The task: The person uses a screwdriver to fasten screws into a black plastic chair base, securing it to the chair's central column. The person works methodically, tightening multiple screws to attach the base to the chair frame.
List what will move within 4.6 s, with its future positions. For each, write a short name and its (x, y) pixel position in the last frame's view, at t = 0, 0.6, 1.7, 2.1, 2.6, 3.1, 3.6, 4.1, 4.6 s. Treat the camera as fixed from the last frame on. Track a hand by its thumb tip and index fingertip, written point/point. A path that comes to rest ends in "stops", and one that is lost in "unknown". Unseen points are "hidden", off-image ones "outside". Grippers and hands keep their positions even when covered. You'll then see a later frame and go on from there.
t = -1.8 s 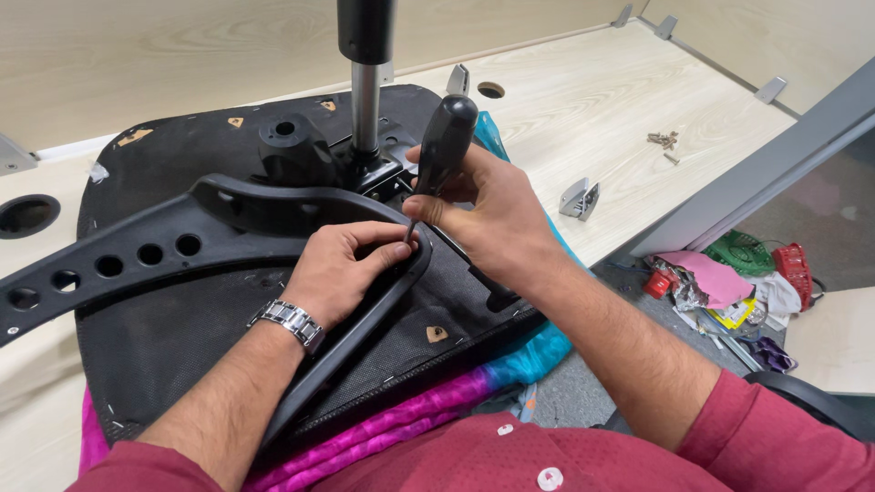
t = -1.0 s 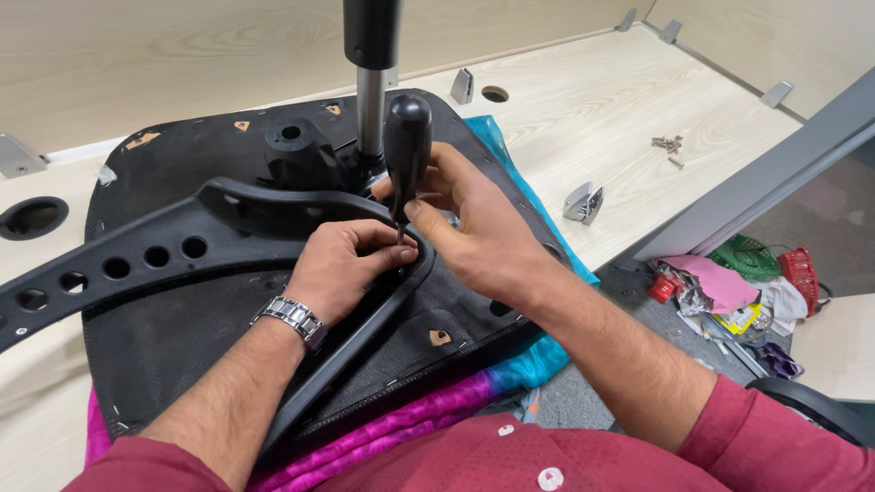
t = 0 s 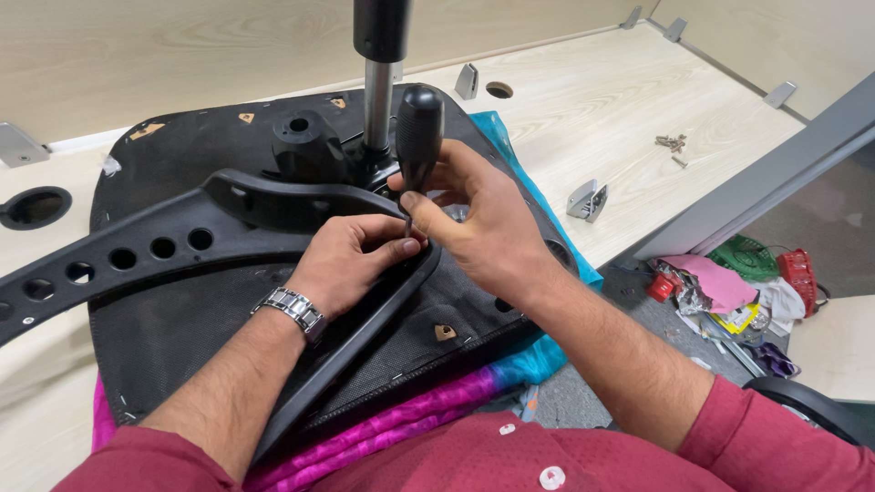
black-handled screwdriver: (417, 146) (435, 147) (436, 151) (430, 160) (436, 153) (446, 166) (455, 180) (435, 167) (431, 178)
left hand: (415, 247)/(421, 239) (417, 247)/(422, 237) (418, 247)/(419, 239) (420, 251)/(419, 242) (422, 248)/(423, 237) (422, 253)/(417, 246) (428, 262)/(416, 250) (422, 252)/(413, 250) (418, 259)/(413, 248)
right hand: (405, 202)/(408, 167) (414, 190)/(410, 138) (418, 200)/(410, 152) (397, 207)/(408, 169) (408, 200)/(416, 171) (404, 216)/(420, 160) (392, 224)/(410, 192) (392, 221)/(405, 190) (388, 229)/(401, 199)

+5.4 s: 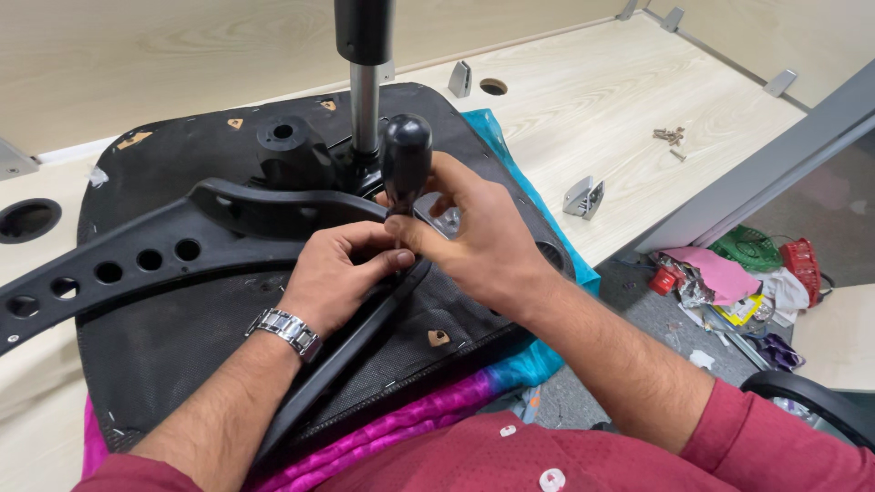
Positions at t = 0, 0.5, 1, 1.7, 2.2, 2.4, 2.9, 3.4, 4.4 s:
black-handled screwdriver: (405, 169) (402, 168) (407, 162) (416, 188) (418, 188) (409, 168) (406, 160) (415, 167) (432, 180)
right hand: (383, 223)/(387, 179) (385, 225)/(398, 162) (388, 218)/(393, 179) (374, 242)/(383, 189) (384, 237)/(385, 182) (390, 216)/(391, 167) (393, 209)/(393, 168) (388, 221)/(390, 157) (385, 236)/(395, 167)

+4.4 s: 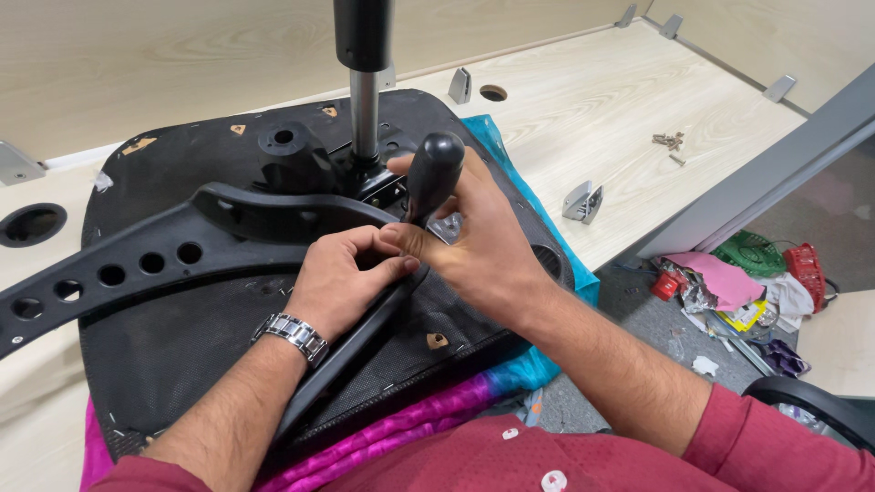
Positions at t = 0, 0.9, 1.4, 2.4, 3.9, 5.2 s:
black-handled screwdriver: (431, 184) (400, 173) (401, 169) (409, 174) (413, 185) (411, 190)
right hand: (384, 240)/(394, 172) (391, 224)/(391, 180) (387, 221)/(390, 176) (387, 228)/(392, 173) (383, 238)/(392, 177) (378, 243)/(385, 179)

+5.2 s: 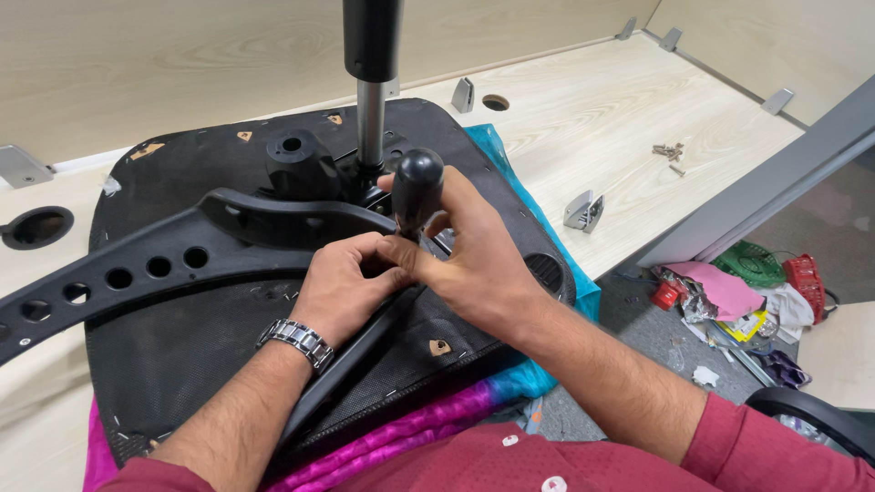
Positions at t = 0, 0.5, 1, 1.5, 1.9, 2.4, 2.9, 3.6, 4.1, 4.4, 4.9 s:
black-handled screwdriver: (416, 197) (416, 201) (401, 196) (406, 185) (416, 186) (421, 186) (402, 173) (427, 201) (418, 195) (410, 185) (419, 190)
right hand: (383, 248)/(390, 186) (380, 248)/(385, 188) (379, 244)/(388, 198) (392, 236)/(400, 196) (390, 242)/(398, 183) (392, 240)/(398, 172) (402, 228)/(405, 171) (388, 248)/(393, 190) (390, 244)/(395, 186) (391, 239)/(405, 183) (390, 249)/(400, 169)

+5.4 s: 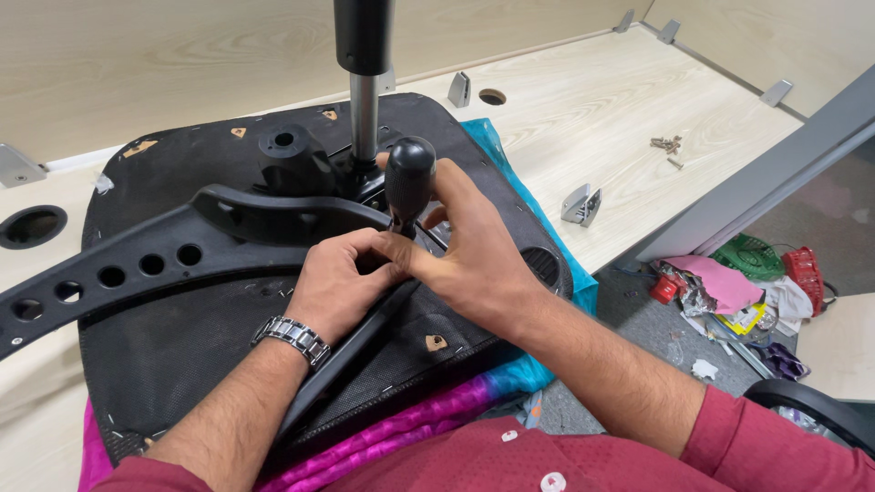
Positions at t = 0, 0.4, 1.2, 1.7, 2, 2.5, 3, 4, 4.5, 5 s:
black-handled screwdriver: (407, 187) (406, 184) (413, 180) (471, 158) (477, 157) (458, 167) (462, 169) (465, 170) (463, 172) (459, 183)
left hand: (412, 264)/(404, 255) (409, 262)/(402, 253) (405, 268)/(401, 257) (388, 281)/(391, 265) (391, 283)/(389, 274) (386, 278)/(382, 270) (384, 278)/(380, 271) (385, 278)/(381, 272) (387, 277)/(386, 269) (390, 277)/(388, 268)
right hand: (377, 243)/(389, 161) (377, 242)/(385, 170) (401, 232)/(393, 180) (442, 191)/(458, 136) (444, 191)/(463, 137) (432, 209)/(444, 150) (434, 208)/(449, 152) (434, 209)/(449, 152) (431, 207)/(447, 154) (410, 214)/(416, 169)

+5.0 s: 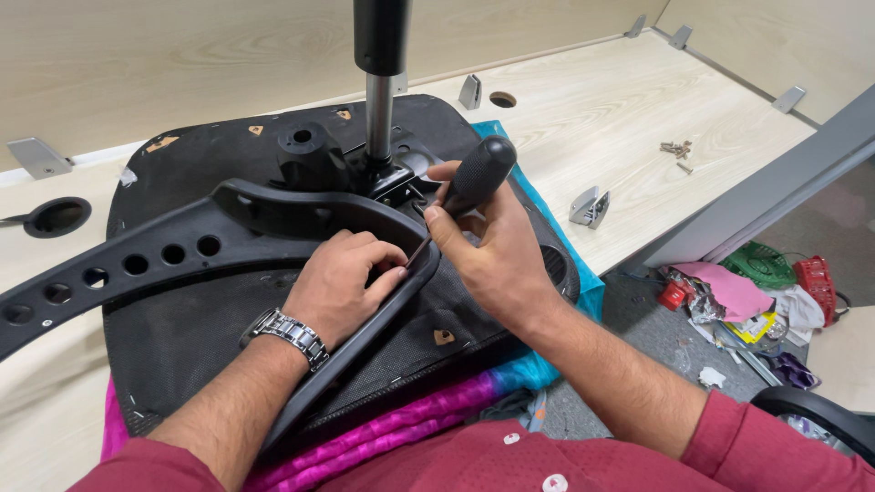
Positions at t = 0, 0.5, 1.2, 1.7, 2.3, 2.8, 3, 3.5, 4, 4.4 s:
black-handled screwdriver: (473, 184) (463, 178) (460, 174) (471, 169) (474, 169) (480, 165) (481, 171) (475, 177) stops
right hand: (424, 214)/(431, 170) (426, 210)/(439, 165) (431, 213)/(444, 165) (440, 209)/(456, 156) (441, 209)/(459, 154) (445, 206)/(463, 152) (446, 210)/(464, 152) (442, 216)/(459, 161) stops

